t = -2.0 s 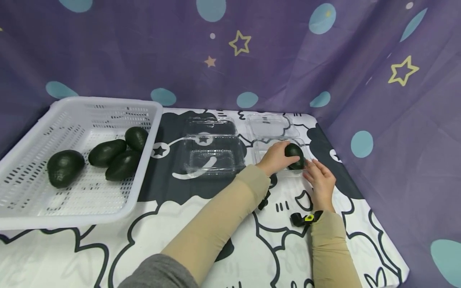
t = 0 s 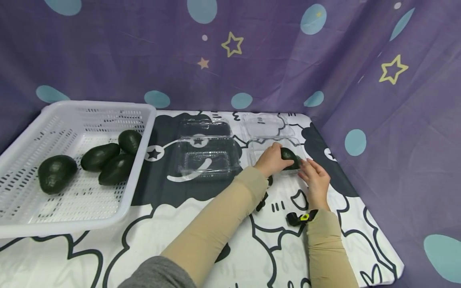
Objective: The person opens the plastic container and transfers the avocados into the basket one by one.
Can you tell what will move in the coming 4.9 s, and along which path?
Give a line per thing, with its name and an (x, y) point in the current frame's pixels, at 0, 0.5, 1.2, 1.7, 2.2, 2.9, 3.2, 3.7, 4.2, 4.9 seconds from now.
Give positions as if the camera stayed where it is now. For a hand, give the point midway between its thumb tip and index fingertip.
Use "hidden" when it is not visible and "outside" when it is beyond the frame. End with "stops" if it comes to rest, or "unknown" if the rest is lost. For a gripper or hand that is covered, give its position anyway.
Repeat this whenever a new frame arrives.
dark green avocado: (290, 158) (290, 160) (291, 148) (289, 141) (281, 136) (272, 134) (268, 134) (258, 134) (244, 139) (227, 140)
left hand: (281, 153) (285, 159) (286, 146) (286, 139) (279, 135) (270, 134) (267, 135) (257, 134) (244, 140) (225, 140)

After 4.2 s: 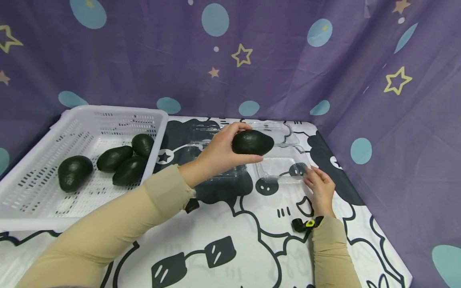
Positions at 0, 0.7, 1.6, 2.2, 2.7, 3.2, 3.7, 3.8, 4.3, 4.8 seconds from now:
dark green avocado: (252, 143) (236, 144) (212, 119) (181, 106) (161, 104) (147, 108) (140, 112) (140, 113) (141, 119) (135, 122)
left hand: (252, 144) (234, 144) (208, 118) (178, 102) (157, 100) (142, 103) (136, 107) (136, 108) (137, 114) (132, 116)

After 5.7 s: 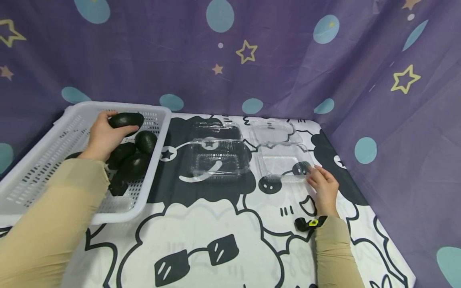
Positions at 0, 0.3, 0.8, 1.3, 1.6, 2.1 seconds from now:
dark green avocado: (126, 122) (124, 123) (123, 128) (124, 133) stops
left hand: (119, 117) (117, 119) (116, 125) (116, 132) stops

